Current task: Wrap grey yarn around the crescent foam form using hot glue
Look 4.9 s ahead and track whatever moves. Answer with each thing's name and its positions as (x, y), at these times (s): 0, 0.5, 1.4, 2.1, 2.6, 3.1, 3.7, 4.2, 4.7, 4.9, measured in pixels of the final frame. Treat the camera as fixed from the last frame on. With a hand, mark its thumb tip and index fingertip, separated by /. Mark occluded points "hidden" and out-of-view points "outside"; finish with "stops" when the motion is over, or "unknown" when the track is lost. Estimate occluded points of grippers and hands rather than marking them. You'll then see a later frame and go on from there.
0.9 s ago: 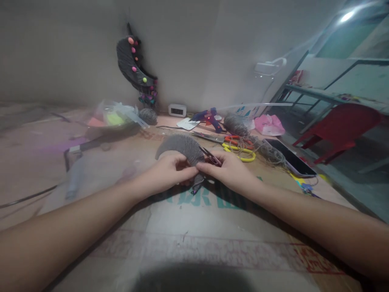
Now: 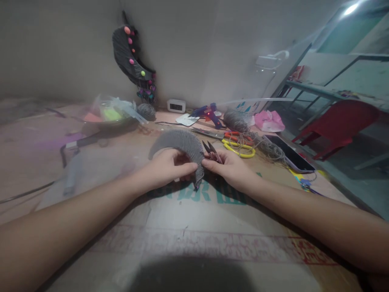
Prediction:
grey yarn-wrapped crescent form: (189, 144) (189, 143) (189, 142) (195, 139) (196, 139) (195, 141) stops
small thread snips: (215, 153) (213, 157) (212, 160) (228, 151) (212, 160) (209, 162) stops
left hand: (200, 166)/(191, 176) (199, 162)/(187, 177) (196, 163)/(186, 177) (199, 165)/(189, 168) stops
right hand: (199, 164)/(198, 163) (198, 165)/(201, 168) (196, 166)/(201, 172) (219, 159)/(211, 147) (215, 160)/(207, 157) (213, 163)/(207, 159) stops

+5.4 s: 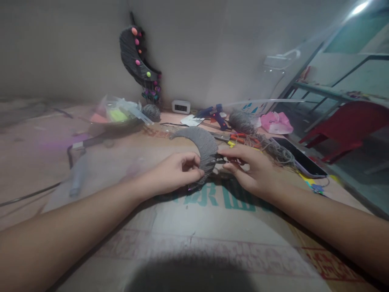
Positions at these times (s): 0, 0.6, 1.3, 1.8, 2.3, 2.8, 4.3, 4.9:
small thread snips: (224, 159) (220, 164) (218, 165) (218, 165) (217, 165) (219, 164) (222, 161) (224, 158)
left hand: (206, 174)/(198, 174) (204, 173)/(198, 174) (204, 173)/(196, 173) (204, 172)/(196, 173) (204, 173)/(198, 173) (202, 174)/(197, 173) (205, 158)/(197, 175) (209, 168)/(198, 174)
right hand: (224, 165)/(217, 157) (223, 166)/(216, 162) (222, 167)/(214, 163) (222, 167)/(214, 163) (222, 168)/(216, 165) (222, 167)/(218, 163) (209, 165)/(214, 171) (211, 161)/(215, 167)

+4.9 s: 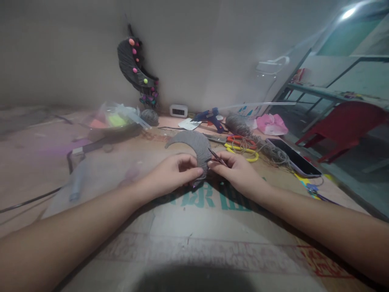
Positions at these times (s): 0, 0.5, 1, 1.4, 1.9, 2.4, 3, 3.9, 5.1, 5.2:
small thread snips: (219, 160) (214, 166) (211, 163) (213, 162) (211, 166) (211, 166) (213, 162) (212, 166) stops
right hand: (207, 163)/(211, 169) (218, 168)/(207, 155) (214, 166)/(208, 159) (217, 166)/(209, 159) (216, 167)/(208, 162) (215, 168)/(208, 164) (217, 166)/(209, 158) (216, 168)/(209, 164) stops

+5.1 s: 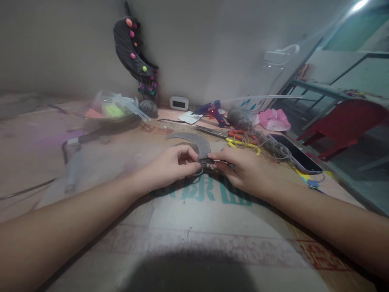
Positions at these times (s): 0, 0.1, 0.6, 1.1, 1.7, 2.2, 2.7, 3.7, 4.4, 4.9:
grey yarn-wrapped crescent form: (199, 142) (199, 142) (202, 138) (202, 138) (200, 138) (196, 138) stops
small thread snips: (214, 161) (214, 161) (223, 151) (222, 153) (222, 152) (219, 158) (219, 152) (216, 161) (218, 159) (215, 163)
left hand: (203, 166)/(196, 163) (203, 166)/(195, 163) (204, 162)/(195, 161) (207, 163)/(199, 171) (207, 163)/(195, 174) (204, 161)/(193, 172) (202, 156)/(191, 169) stops
right hand: (216, 163)/(209, 160) (216, 163)/(210, 160) (220, 158)/(218, 149) (209, 157)/(214, 163) (207, 158)/(213, 162) (204, 163)/(212, 168) (213, 157)/(210, 159) (217, 163)/(209, 157) (219, 162)/(210, 155) (215, 166)/(208, 158)

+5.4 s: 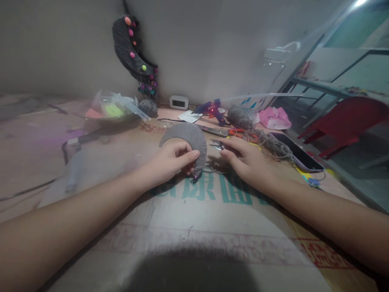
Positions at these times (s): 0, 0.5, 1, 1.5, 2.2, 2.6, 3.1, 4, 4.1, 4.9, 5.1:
grey yarn-wrapped crescent form: (193, 135) (197, 137) (198, 138) (197, 139) (207, 128) (198, 139) (197, 139) (195, 137) stops
small thread snips: (222, 148) (222, 149) (221, 156) (222, 157) (236, 143) (223, 153) (221, 157) (221, 156) (224, 149) (218, 159) (218, 159)
left hand: (202, 153)/(192, 165) (203, 157)/(195, 168) (198, 164)/(195, 170) (205, 162)/(194, 173) (205, 160)/(202, 163) (203, 158)/(197, 167) (206, 162)/(193, 170) (205, 162)/(192, 170) (204, 162)/(192, 170) stops
right hand: (222, 151)/(214, 141) (209, 154)/(213, 162) (208, 159)/(214, 168) (209, 158)/(214, 166) (222, 144)/(225, 156) (210, 153)/(215, 164) (205, 160)/(213, 167) (210, 158)/(210, 161) (217, 155)/(212, 152) (222, 161)/(211, 155) (222, 161)/(211, 155)

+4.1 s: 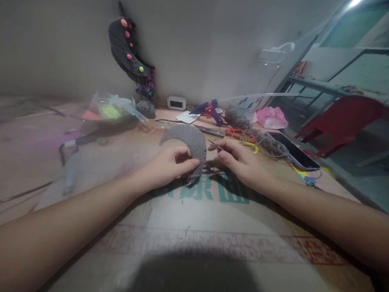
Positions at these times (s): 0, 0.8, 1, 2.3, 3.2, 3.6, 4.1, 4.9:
grey yarn-wrapped crescent form: (193, 137) (190, 136) (190, 136) (190, 137) (191, 137) (190, 138) (187, 137) (174, 128)
small thread snips: (221, 148) (215, 159) (215, 159) (213, 160) (221, 154) (217, 157) (226, 144) (215, 145)
left hand: (202, 162)/(189, 170) (199, 161)/(188, 169) (199, 161)/(186, 171) (199, 162)/(187, 169) (200, 161)/(188, 170) (202, 163)/(191, 173) (201, 155)/(191, 169) (192, 145)/(183, 156)
right hand: (214, 154)/(209, 152) (218, 161)/(209, 155) (219, 161)/(209, 155) (217, 164)/(207, 156) (210, 160)/(209, 158) (203, 164)/(207, 165) (214, 147)/(211, 145) (208, 163)/(207, 168)

